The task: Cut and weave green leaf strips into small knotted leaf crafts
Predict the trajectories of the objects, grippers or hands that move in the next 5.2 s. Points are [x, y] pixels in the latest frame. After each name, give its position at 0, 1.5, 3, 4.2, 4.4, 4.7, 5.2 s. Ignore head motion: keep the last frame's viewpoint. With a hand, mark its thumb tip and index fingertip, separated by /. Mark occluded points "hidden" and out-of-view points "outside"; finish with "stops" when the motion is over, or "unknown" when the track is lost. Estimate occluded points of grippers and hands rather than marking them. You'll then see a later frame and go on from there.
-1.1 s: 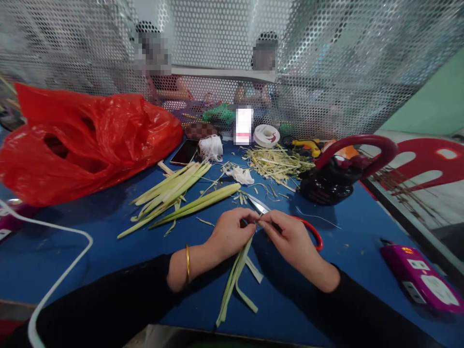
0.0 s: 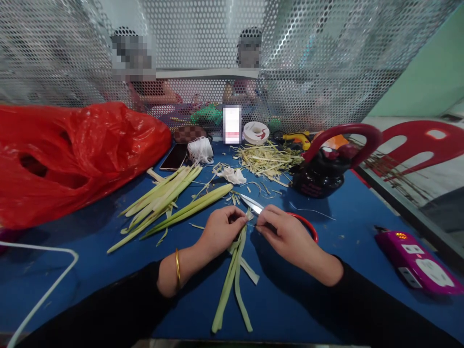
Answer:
left hand: [249, 218]/[246, 222] [250, 223]/[249, 228] [252, 223]/[250, 226] [253, 225]/[249, 222] [255, 227]/[249, 224] [251, 227]/[251, 225] [248, 225]/[253, 223]
right hand: [263, 226]/[262, 232] [259, 229]/[258, 239] [256, 226]/[255, 234] [258, 228]/[259, 237] [262, 220]/[255, 217] [261, 224]/[250, 221] [261, 223]/[249, 217]

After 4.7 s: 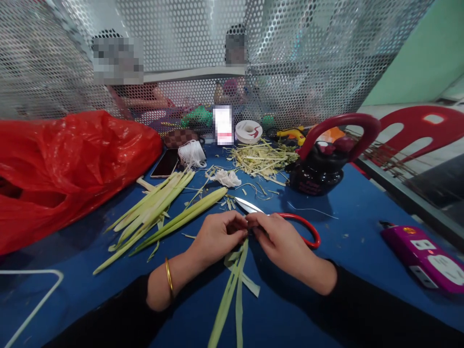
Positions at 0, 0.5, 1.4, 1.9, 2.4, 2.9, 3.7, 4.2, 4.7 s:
left hand: [247, 234]/[247, 231] [244, 232]/[250, 229] [245, 228]/[250, 226] [242, 232]/[250, 221] [239, 231]/[244, 231] [240, 227]/[241, 233] [244, 215]/[243, 221] [243, 219]/[243, 226] [243, 218]/[244, 225]
right hand: [258, 230]/[247, 227] [259, 229]/[245, 223] [255, 227]/[250, 233] [263, 220]/[261, 229] [260, 222]/[261, 230] [252, 230]/[251, 238] [254, 226]/[255, 234] stops

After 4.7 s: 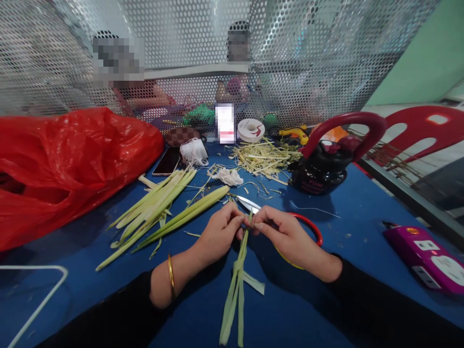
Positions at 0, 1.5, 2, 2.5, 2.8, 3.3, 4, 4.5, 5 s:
left hand: [245, 216]/[246, 224] [252, 232]/[249, 230] [254, 232]/[246, 228] [255, 231]/[251, 235] [256, 229]/[249, 229] [259, 231]/[249, 230] [256, 224]/[250, 226] [259, 228]/[251, 231] [257, 232]/[252, 238]
right hand: [256, 223]/[258, 232] [257, 224]/[259, 231] [256, 225]/[257, 232] [254, 222]/[248, 226] [259, 225]/[256, 230] [258, 226]/[260, 237] [259, 226]/[260, 235] [251, 226]/[254, 225] [254, 224]/[256, 232]

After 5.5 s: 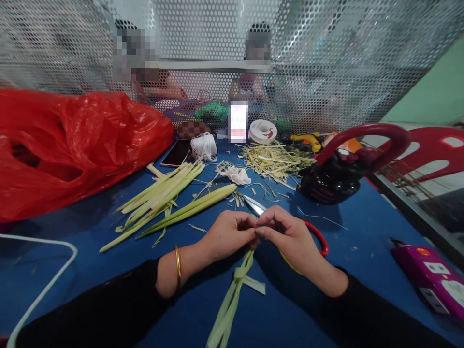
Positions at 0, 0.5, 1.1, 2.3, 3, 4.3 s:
left hand: [264, 235]/[259, 238] [255, 243]/[259, 228] [251, 236]/[260, 216] [259, 241]/[260, 222] [253, 242]/[249, 243] [255, 230]/[253, 220]
right hand: [258, 228]/[261, 228] [262, 223]/[267, 227] [260, 232]/[257, 239] [264, 222]/[267, 233] [263, 223]/[265, 232] [261, 231]/[259, 229]

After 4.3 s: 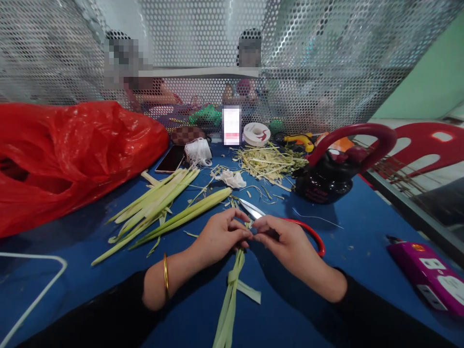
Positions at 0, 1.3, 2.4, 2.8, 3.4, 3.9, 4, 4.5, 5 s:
knotted green leaf strip craft: [233, 278] [236, 277] [235, 287] stops
left hand: [251, 234]/[249, 224] [254, 241]/[252, 226] [255, 238]/[249, 244] [251, 239]/[248, 245] [259, 245]/[252, 248] [256, 241]/[250, 248] [256, 241]/[251, 248] [254, 238]/[250, 249] [252, 236]/[249, 247]
right hand: [258, 235]/[255, 233] [261, 228]/[262, 238] [258, 231]/[261, 230] [253, 234]/[260, 234] [264, 227]/[259, 230] [259, 233]/[265, 242] [260, 232]/[266, 241] [260, 236]/[265, 246] [260, 241]/[263, 250]

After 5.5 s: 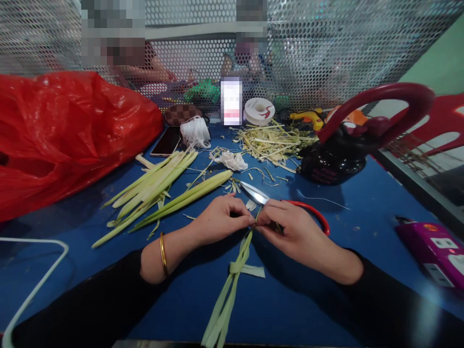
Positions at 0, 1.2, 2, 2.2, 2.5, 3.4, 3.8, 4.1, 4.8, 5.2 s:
knotted green leaf strip craft: [236, 268] [235, 266] [236, 264] [235, 264] [237, 260] [227, 253] [229, 251] [229, 251] [233, 252] [230, 255]
left hand: [254, 220]/[248, 230] [252, 220]/[250, 224] [252, 220]/[252, 224] [252, 219]/[251, 223] [251, 216]/[252, 221] [252, 213]/[256, 217] stops
right hand: [260, 225]/[263, 232] [260, 228]/[261, 231] [257, 221]/[259, 229] [257, 221]/[258, 229] [266, 217]/[251, 206] [260, 217]/[249, 215] [264, 210]/[260, 216] [261, 214]/[254, 219] [262, 208]/[263, 220] [259, 212]/[252, 212]

